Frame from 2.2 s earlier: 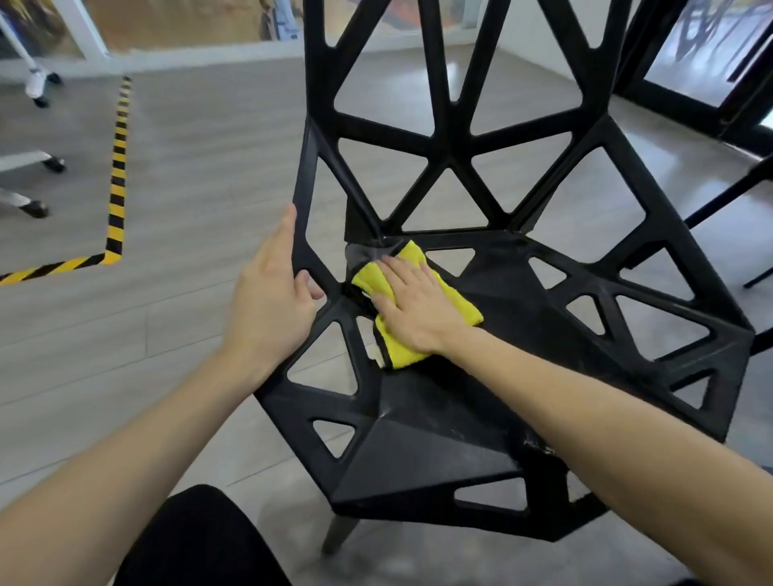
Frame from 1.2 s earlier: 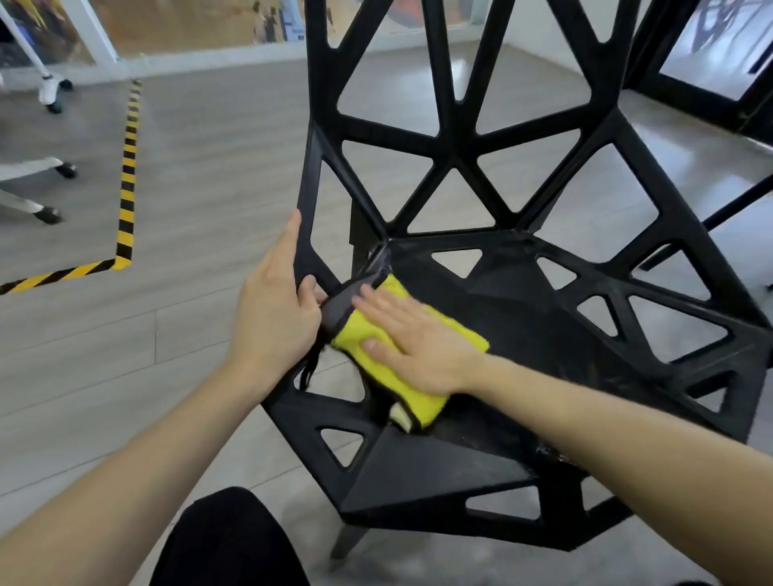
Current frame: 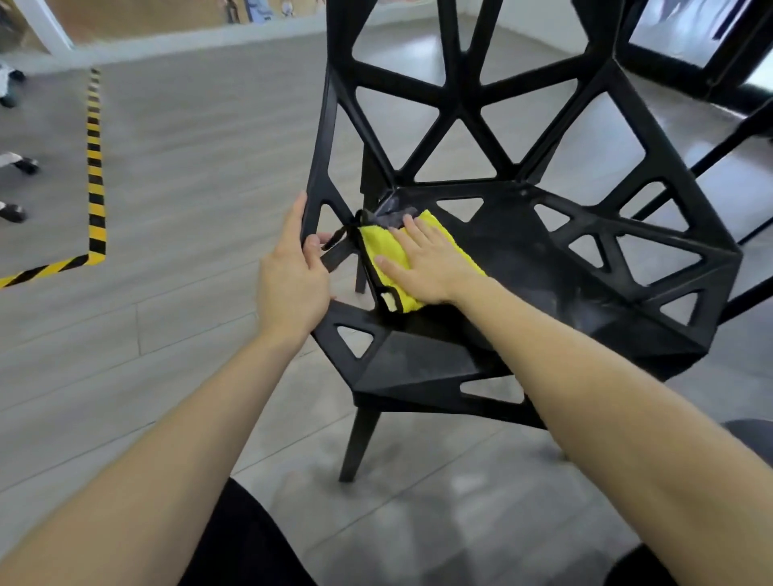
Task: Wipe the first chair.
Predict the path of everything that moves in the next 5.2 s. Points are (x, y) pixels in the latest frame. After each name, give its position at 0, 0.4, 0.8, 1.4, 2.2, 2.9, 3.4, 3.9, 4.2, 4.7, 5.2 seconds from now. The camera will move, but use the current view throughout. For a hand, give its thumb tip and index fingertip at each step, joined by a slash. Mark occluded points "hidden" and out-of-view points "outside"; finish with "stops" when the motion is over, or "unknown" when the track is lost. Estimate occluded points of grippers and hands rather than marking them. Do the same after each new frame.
yellow cleaning cloth: (413, 260) (433, 289) (451, 366) (464, 367) (554, 373) (626, 346) (568, 300) (642, 314) (518, 315) (530, 312) (588, 266)
black geometric lattice chair: (477, 220) (486, 214) (480, 229) (477, 245) (570, 257) (561, 248) (547, 243) (538, 239) (527, 232) (529, 232) (697, 315)
left hand: (312, 239)/(305, 188) (309, 239)/(304, 189) (309, 240)/(301, 190) (307, 239)/(298, 191) (412, 303)/(400, 312) (411, 318)/(407, 298) (403, 321)/(408, 300) (404, 324)/(407, 306) (404, 322)/(403, 305) (406, 323)/(408, 307) (545, 265)/(534, 280)
right hand: (380, 259)/(398, 229) (391, 273)/(412, 244) (409, 358)/(410, 316) (421, 343)/(447, 318) (532, 348)/(543, 318) (592, 332)/(605, 310) (528, 281)/(548, 246) (571, 311)/(570, 284) (458, 356)/(453, 315) (598, 302)/(647, 330) (605, 204)/(640, 204)

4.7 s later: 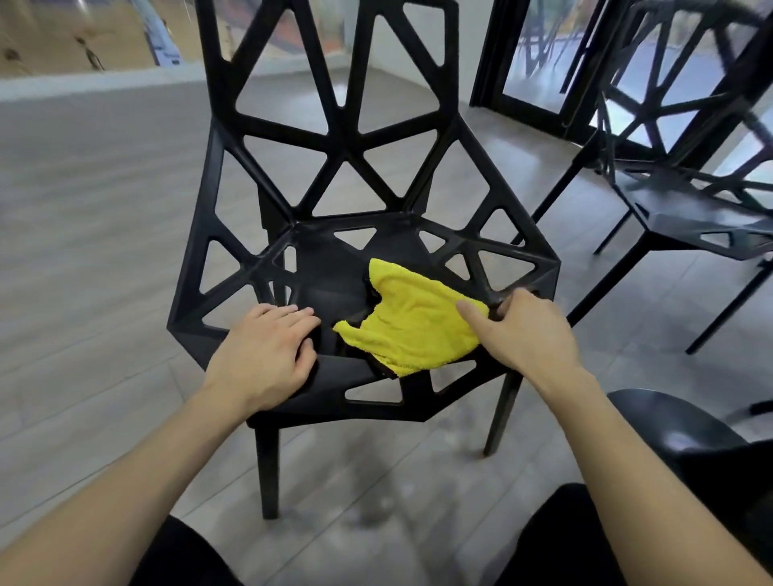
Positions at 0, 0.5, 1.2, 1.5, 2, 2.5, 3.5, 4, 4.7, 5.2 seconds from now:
yellow cleaning cloth: (413, 319) (442, 275) (390, 256) (389, 265) (396, 293) (341, 352) (359, 293) (388, 262) (296, 308) (297, 243)
black geometric lattice chair: (359, 251) (381, 290) (381, 290) (381, 290) (381, 290) (360, 262) (330, 257) (308, 252) (303, 251) (305, 241)
left hand: (308, 343)/(312, 329) (411, 278)/(411, 292) (347, 207)/(318, 179) (336, 247)/(340, 213) (336, 316)/(331, 297) (245, 303)/(225, 314) (191, 288)/(165, 226) (194, 286)/(176, 225) (191, 272)/(181, 222) (177, 268)/(180, 235)
right hand: (460, 304)/(501, 322) (442, 226)/(465, 225) (457, 202)/(464, 190) (439, 236)/(440, 187) (463, 311)/(455, 300) (300, 372)/(294, 332) (320, 302)/(331, 272) (351, 254)/(361, 232) (264, 298)/(260, 268) (273, 217)/(298, 196)

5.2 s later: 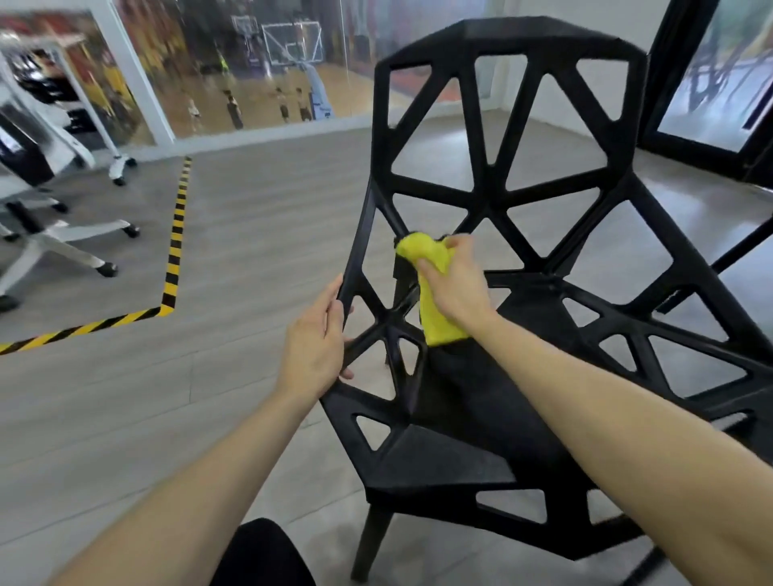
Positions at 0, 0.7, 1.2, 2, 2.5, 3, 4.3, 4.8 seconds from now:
yellow cleaning cloth: (437, 286) (355, 242) (431, 343) (356, 338) (378, 366) (412, 364) (563, 466) (603, 458)
black geometric lattice chair: (501, 308) (472, 294) (485, 309) (481, 319) (489, 325) (485, 324) (511, 337) (555, 348)
left hand: (337, 301)/(343, 271) (325, 305)/(340, 304) (325, 307)/(340, 307) (299, 307)/(321, 323) (333, 301)/(351, 316) (331, 306)/(325, 331) (313, 347)/(325, 344) (459, 381)/(452, 376)
right hand: (420, 260)/(445, 242) (345, 232)/(348, 210) (416, 337)/(411, 322) (348, 335)/(335, 311) (363, 348)/(353, 330) (396, 338)/(386, 326) (561, 456)/(567, 423) (609, 445)/(607, 414)

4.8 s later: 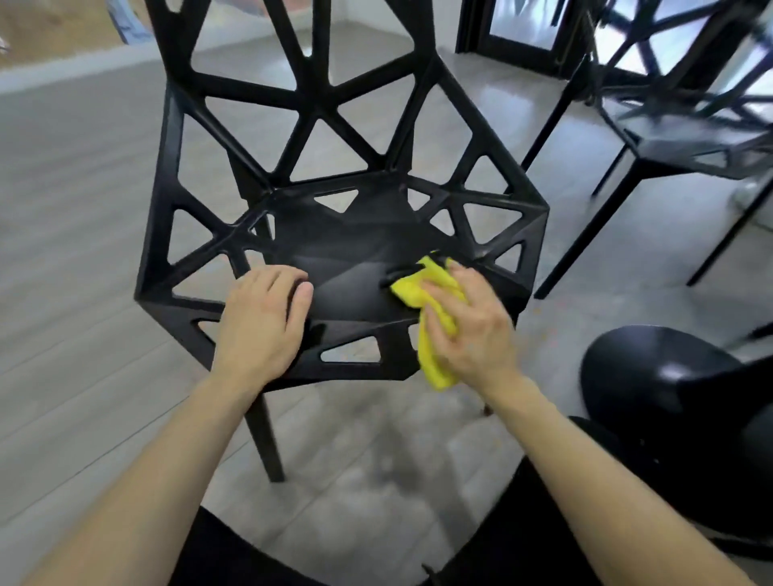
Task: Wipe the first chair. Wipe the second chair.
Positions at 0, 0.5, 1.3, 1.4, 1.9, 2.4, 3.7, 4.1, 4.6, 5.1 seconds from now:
yellow cleaning cloth: (431, 312) (402, 315) (410, 222) (393, 219) (370, 196) (311, 336) (455, 294) (608, 416) hidden hidden
black geometric lattice chair: (343, 215) (338, 217) (357, 216) (359, 215) (361, 214) (362, 216) (380, 221) (380, 273) (427, 271) (427, 271)
left hand: (302, 284)/(302, 284) (290, 305)/(300, 299) (229, 281)/(225, 282) (226, 281)/(217, 301) (225, 290)/(217, 314) (225, 283)/(216, 305) (320, 325)/(284, 270) (481, 475)/(377, 425) unknown
right hand: (433, 300)/(429, 276) (408, 302)/(387, 283) (396, 216)/(395, 203) (372, 215)/(387, 197) (349, 194)/(361, 182) (304, 370)/(280, 320) (448, 286)/(457, 275) (609, 360)/(633, 358) unknown

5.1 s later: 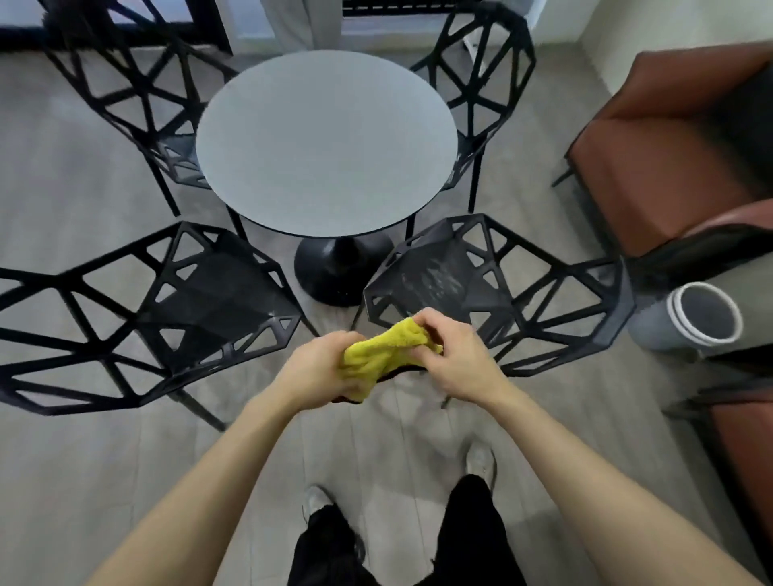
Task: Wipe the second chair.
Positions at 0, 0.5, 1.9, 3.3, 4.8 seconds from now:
yellow cleaning cloth: (384, 354) (576, 301) (558, 362) (588, 293) (581, 237)
black geometric lattice chair: (483, 304) (483, 304) (463, 306) (464, 323) (496, 299)
left hand: (366, 383)/(366, 360) (531, 336)/(528, 322) (521, 364)/(494, 363) (597, 357)/(582, 350) (587, 284)/(579, 284)
right hand: (414, 349)/(409, 338) (621, 293)/(610, 282) (580, 371)/(561, 349) (604, 287)/(581, 290) (583, 226)/(573, 240)

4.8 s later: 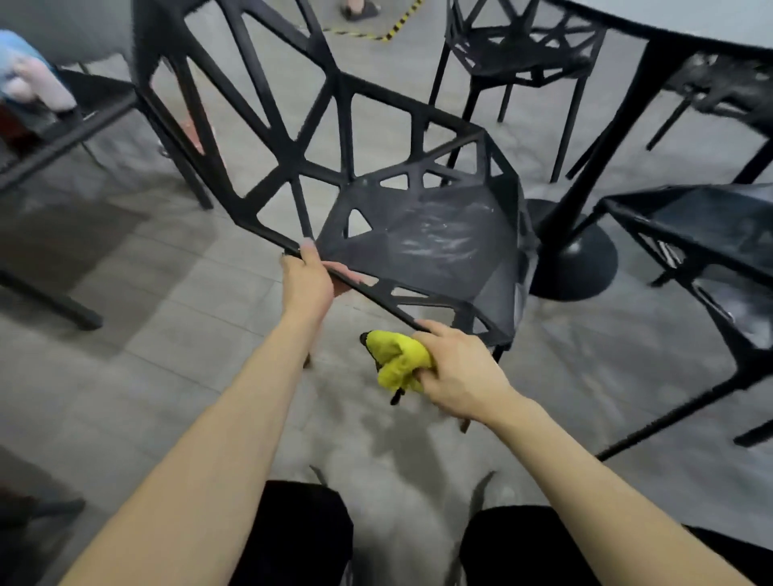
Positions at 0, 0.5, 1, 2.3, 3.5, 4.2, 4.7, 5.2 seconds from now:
yellow cleaning cloth: (397, 360) (410, 467) (533, 170) (448, 201) (431, 198) (483, 234) (444, 113) outside
black geometric lattice chair: (386, 220) (379, 339) (383, 320) (388, 310) (384, 307) (394, 310) (378, 296) (348, 293)
left hand: (305, 236)/(319, 259) (204, 353)/(229, 359) (380, 200)/(361, 178) (379, 174)/(370, 207) (371, 173)/(365, 205) (379, 167)/(374, 202) (275, 130)/(276, 115) (102, 99)/(139, 119)
right hand: (419, 370)/(403, 348) (404, 438)/(409, 400) (520, 159)/(535, 143) (440, 180)/(451, 177) (426, 174)/(436, 176) (472, 217)/(481, 210) (456, 48)/(469, 76) (210, 2)/outside

